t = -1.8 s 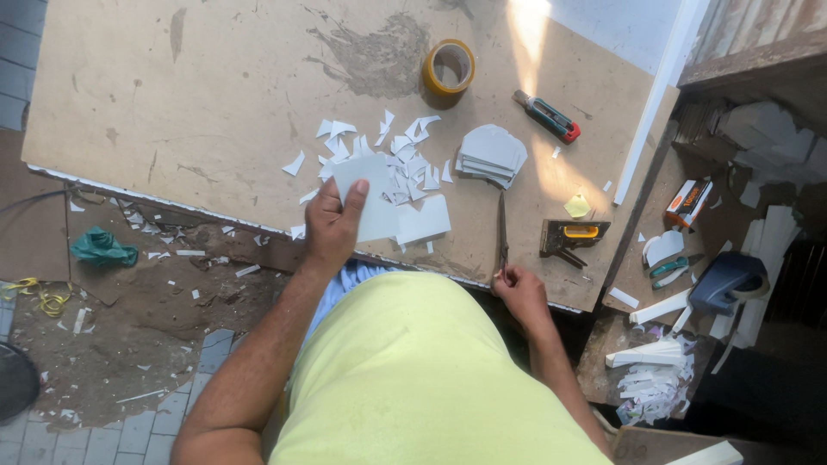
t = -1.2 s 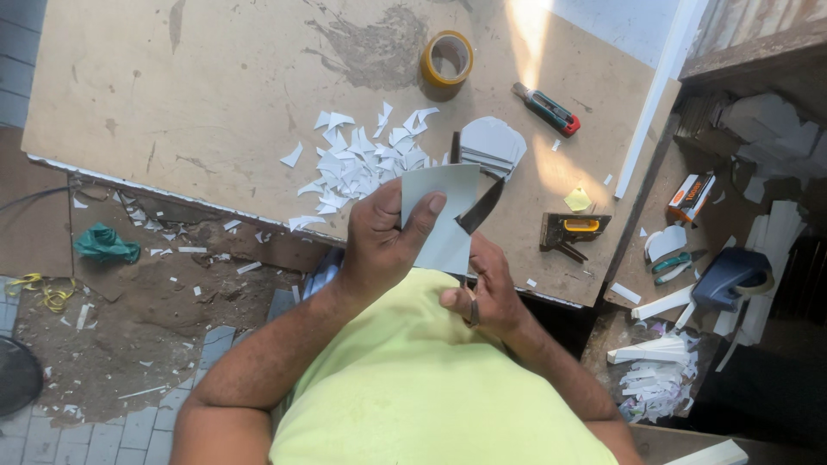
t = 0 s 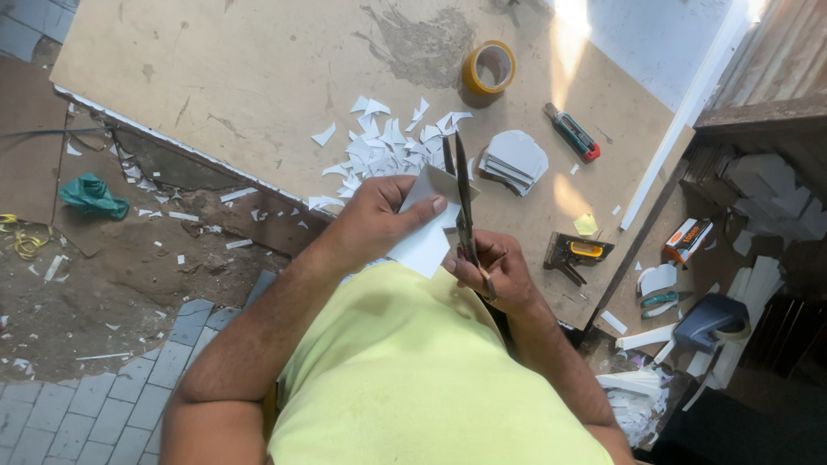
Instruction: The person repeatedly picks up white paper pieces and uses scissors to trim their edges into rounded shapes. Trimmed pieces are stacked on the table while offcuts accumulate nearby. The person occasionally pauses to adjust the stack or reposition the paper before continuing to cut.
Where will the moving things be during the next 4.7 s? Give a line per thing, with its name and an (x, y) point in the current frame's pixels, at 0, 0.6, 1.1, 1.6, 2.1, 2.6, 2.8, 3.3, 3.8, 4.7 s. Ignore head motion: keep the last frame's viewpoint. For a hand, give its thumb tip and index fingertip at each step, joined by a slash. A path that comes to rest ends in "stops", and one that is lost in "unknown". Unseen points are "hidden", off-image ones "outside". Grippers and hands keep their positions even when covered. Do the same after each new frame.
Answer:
metal scissors: (465, 217) (463, 208) (474, 204) (453, 230) (453, 232) (483, 225) (496, 251) (489, 249) (482, 246) (482, 246)
notched white paper piece: (426, 222) (413, 204) (429, 215) (417, 172) (424, 180) (396, 164) (377, 178) (490, 170) (430, 206) hidden
left hand: (440, 204)/(448, 209) (417, 189)/(423, 195) (439, 228)/(446, 225) (438, 184)/(443, 190) (440, 194)/(442, 193) (411, 181)/(416, 180) (376, 185)/(383, 185) (470, 202)/(470, 190) (407, 221)/(394, 193) (431, 216)/(450, 196)
right hand: (448, 265)/(449, 259) (447, 248)/(447, 245) (456, 253)/(450, 237) (429, 275)/(435, 226) (440, 274)/(450, 265) (466, 258)/(478, 259) (487, 281)/(504, 285) (501, 188)/(510, 169) (440, 223)/(464, 192) (453, 217)/(465, 200)

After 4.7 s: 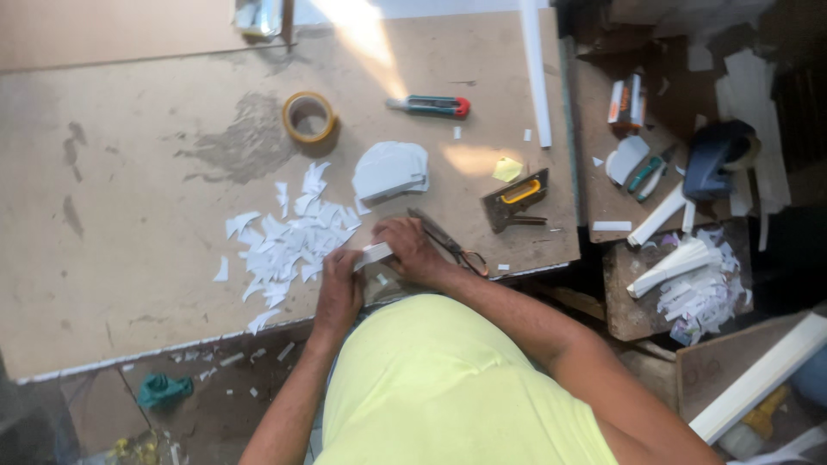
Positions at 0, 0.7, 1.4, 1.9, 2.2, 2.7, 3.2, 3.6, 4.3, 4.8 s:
stack of notched white paper pieces: (373, 254) (596, 107) outside hidden hidden hidden hidden hidden hidden hidden
stack of rounded white paper pieces: (390, 172) (390, 172) (390, 172) (402, 148) (412, 151) (410, 154) (397, 160) (398, 157) (506, 140) (627, 135)
left hand: (359, 275)/(358, 252) (461, 207)/(439, 179) (378, 212)/(363, 211) (396, 159)/(359, 146) (402, 170)/(378, 149) (401, 175)/(379, 142) (384, 179)/(374, 136) (384, 176)/(379, 133) (497, 166)/(481, 142) (449, 195)/(432, 179)
right hand: (382, 259)/(377, 242) (582, 125)/(575, 121) outside (434, 168)/(448, 122) (429, 160)/(434, 146) (425, 167)/(422, 141) (410, 174)/(401, 137) (415, 173)/(404, 138) (502, 154)/(503, 132) (628, 138)/(622, 139)

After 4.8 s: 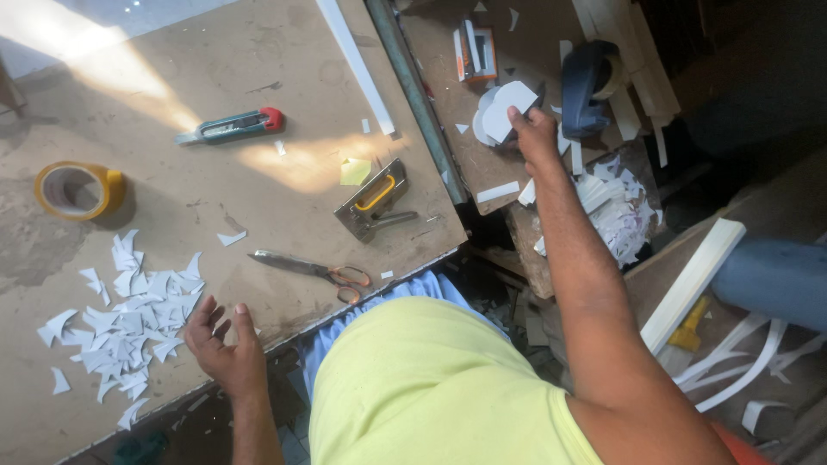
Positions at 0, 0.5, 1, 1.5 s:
stack of rounded white paper pieces: (507, 111) (495, 124) (415, 205) (415, 205)
pile of white paper offcuts: (129, 325) (129, 325) (175, 306) (119, 354)
left hand: (243, 308)/(212, 299) (214, 344)/(99, 363) (171, 382)/(48, 394) (129, 445)/outside
right hand: (511, 112)/(508, 111) (459, 150)/(477, 136) (202, 383)/(196, 322) outside/(29, 392)

